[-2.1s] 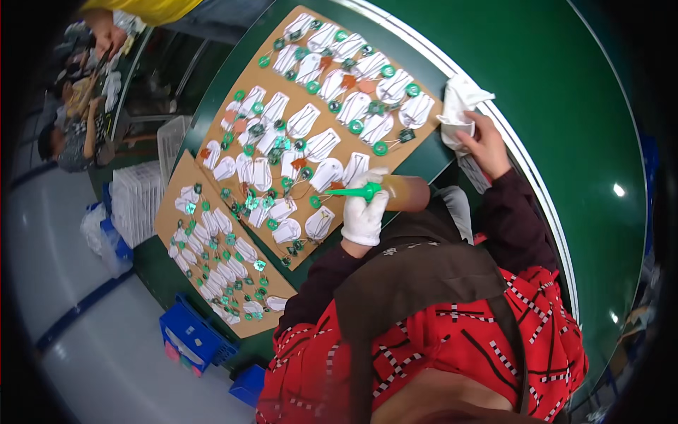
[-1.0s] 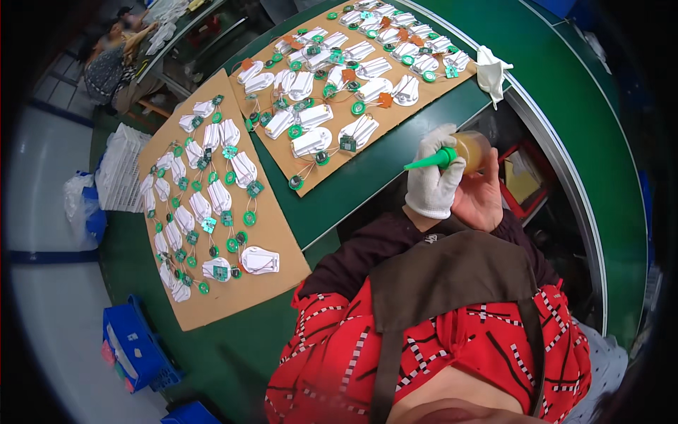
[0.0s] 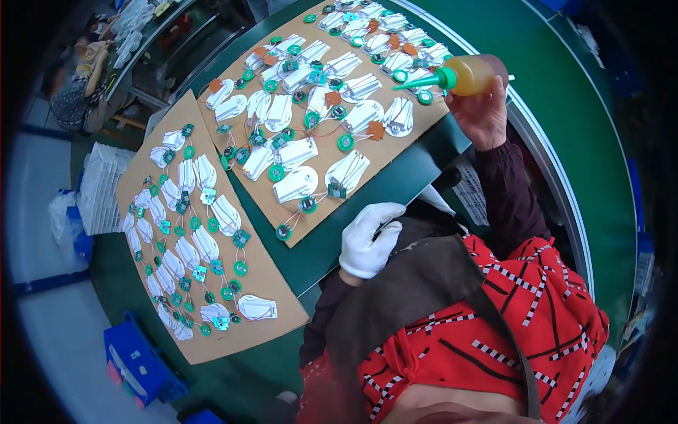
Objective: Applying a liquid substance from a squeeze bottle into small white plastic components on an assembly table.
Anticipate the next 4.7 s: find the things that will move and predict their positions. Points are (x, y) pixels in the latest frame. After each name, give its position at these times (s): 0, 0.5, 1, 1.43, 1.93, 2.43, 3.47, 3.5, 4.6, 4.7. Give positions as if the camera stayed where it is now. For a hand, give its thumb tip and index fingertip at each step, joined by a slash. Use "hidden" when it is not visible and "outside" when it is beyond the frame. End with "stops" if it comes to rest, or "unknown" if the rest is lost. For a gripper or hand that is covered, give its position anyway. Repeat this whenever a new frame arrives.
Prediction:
amber squeeze bottle with green nozzle: (469, 75) (473, 85) (490, 89) (483, 91) (483, 89) (482, 92) (442, 86) (445, 87) (455, 78) (450, 76)
left hand: (392, 222)/(396, 207) (420, 161)/(424, 146) (392, 118)/(382, 119) (383, 109)/(377, 111) (388, 99)/(384, 94) (385, 95)/(388, 92) (384, 133)/(380, 129) (383, 134)/(379, 132) (366, 123)/(355, 119) (363, 122)/(353, 118)
right hand: (498, 77)/(464, 63) (497, 91)/(473, 74) (510, 99)/(491, 80) (503, 99)/(487, 80) (506, 94)/(481, 76) (508, 96)/(479, 81) (474, 86)/(436, 75) (477, 86)/(440, 74) (461, 79)/(456, 34) (465, 79)/(457, 33)

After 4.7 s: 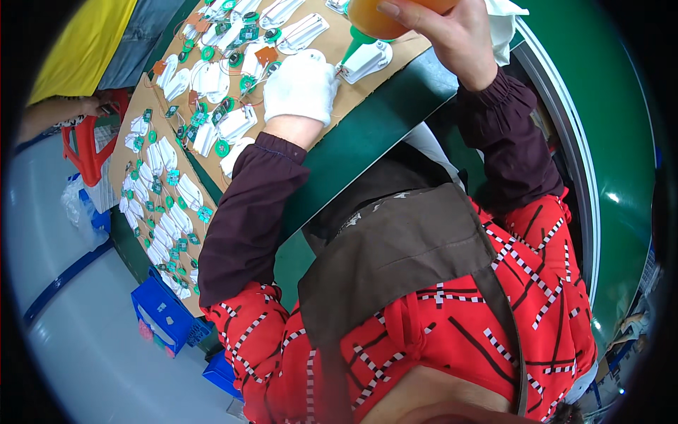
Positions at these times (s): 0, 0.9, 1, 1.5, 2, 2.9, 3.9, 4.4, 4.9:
amber squeeze bottle with green nozzle: (388, 12) (368, 22) (369, 22) (370, 20) (372, 18) (419, 57) (407, 71) (425, 52) (422, 50)
white plastic component with wires: (367, 60) (360, 58) (360, 58) (358, 60) (358, 60) (379, 88) (368, 93) stops
left hand: (331, 78)/(321, 74) (351, 76)/(325, 72) (350, 75)/(325, 71) (349, 78)/(327, 76) (347, 77)/(330, 74) (365, 102)/(349, 95) (350, 108)/(343, 99) stops
right hand: (405, 13)/outside (369, 14)/outside (371, 15)/outside (369, 12)/outside (375, 14)/outside (408, 73)/(421, 2) (391, 96)/(408, 16) (426, 65)/(428, 26) (417, 64)/(426, 21)

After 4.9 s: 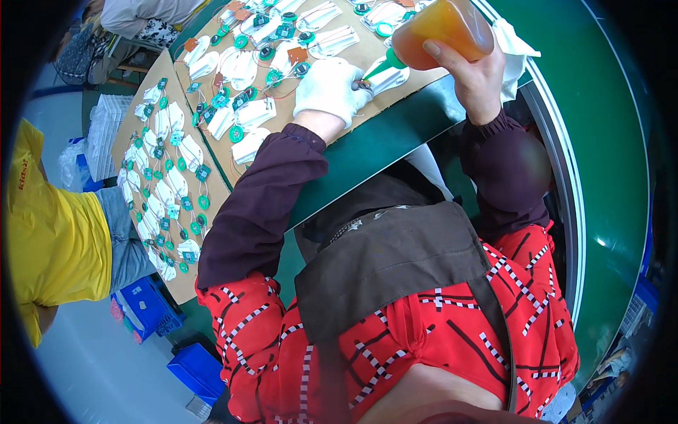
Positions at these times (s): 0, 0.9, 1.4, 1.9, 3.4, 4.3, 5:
amber squeeze bottle with green nozzle: (436, 36) (438, 47) (443, 42) (540, 9) (505, 41) hidden (489, 19)
white plastic component with wires: (334, 41) (334, 41) (334, 41) (334, 41) (329, 20) (364, 44) (344, 51)
left hand: (368, 91)/(360, 82) (363, 92)/(357, 81) (364, 92)/(354, 82) (364, 90)/(345, 78) (352, 38)/(326, 41) (373, 59)/(336, 61) (326, 63)/(321, 60)
right hand: (431, 46)/(441, 14) (432, 64)/(450, 26) (440, 53)/(454, 23) unknown

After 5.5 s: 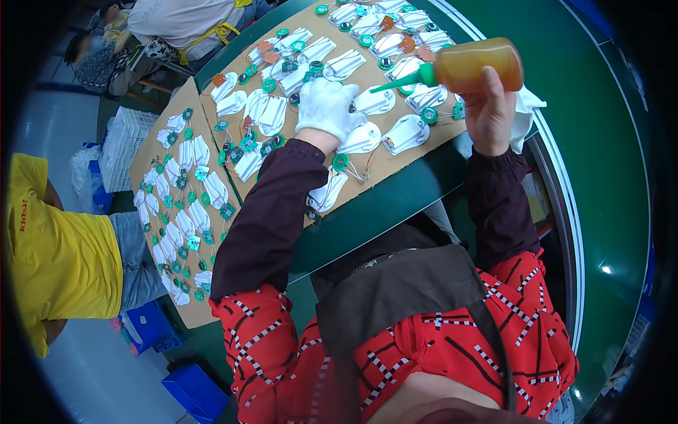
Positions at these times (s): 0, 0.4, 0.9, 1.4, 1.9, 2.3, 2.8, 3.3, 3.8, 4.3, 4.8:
amber squeeze bottle with green nozzle: (472, 67) (422, 54) (400, 53) (393, 62) (378, 62) (383, 66) (385, 65) (384, 65) (397, 54) (522, 61) (532, 87)
left hand: (360, 115)/(351, 102) (342, 116)/(339, 114) (343, 115)/(337, 115) (341, 116)/(338, 116) (341, 115)/(338, 114) (340, 116)/(336, 115) (339, 116)/(335, 115) (339, 115)/(336, 114) (339, 113)/(337, 112) (337, 113)/(333, 111) (332, 116)/(332, 105)
right hand: (490, 72)/(481, 48) (421, 61)/(426, 34) (390, 61)/(394, 28) (376, 79)/(378, 28) (378, 102)/(387, 32) (367, 96)/(381, 31) (369, 91)/(381, 30) (368, 90)/(379, 30) (390, 63)/(395, 30) (547, 61)/(510, 37) (560, 92)/(524, 64)

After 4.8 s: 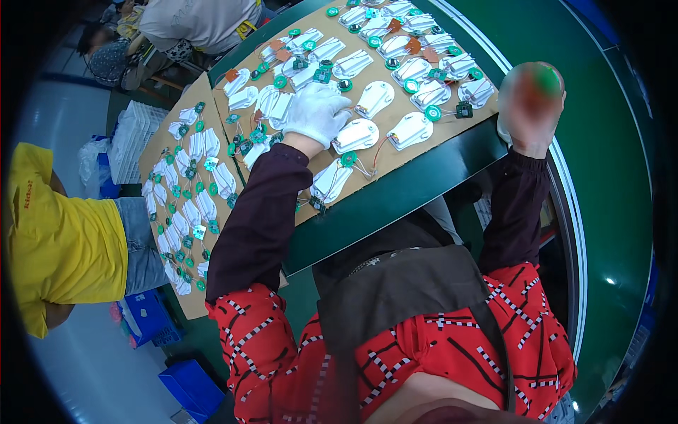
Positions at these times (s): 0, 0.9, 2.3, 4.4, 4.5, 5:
amber squeeze bottle with green nozzle: (536, 89) (564, 114) (509, 36) (412, 10) (406, 10) (400, 15)
white plastic component with wires: (352, 64) (352, 64) (367, 65) stops
left hand: (346, 115)/(347, 104) (326, 95)/(326, 89) (353, 73)/(349, 74) (341, 75)/(339, 73) (341, 75)/(339, 75) (337, 67)/(337, 66)
right hand: (563, 93)/(528, 66) (583, 126)/(555, 92) (536, 35)/(513, 25) (399, 11)/outside (395, 11)/outside (393, 10)/outside

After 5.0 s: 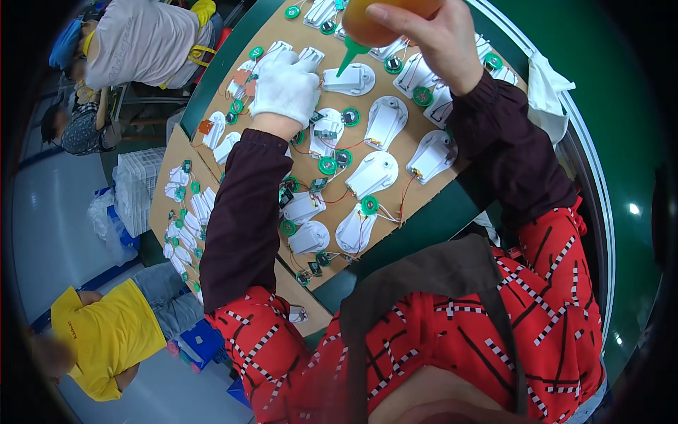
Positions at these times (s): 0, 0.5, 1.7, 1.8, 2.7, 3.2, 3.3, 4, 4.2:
amber squeeze bottle with green nozzle: (383, 15) (438, 13) (360, 37) (360, 36) (350, 38) (353, 35) (352, 35) (357, 37) (421, 7)
white plastic component with wires: (350, 78) (352, 71) (363, 86) stops
left hand: (313, 83)/(312, 81) (346, 91)/(333, 77) (325, 84)/(325, 75) (330, 83)/(332, 76) (325, 84)/(326, 77) stops
right hand: (374, 12)/outside (537, 18)/outside (352, 37)/outside (350, 38)/outside (343, 28)/outside (341, 25)/outside (341, 24)/outside (344, 22)/outside (430, 8)/outside

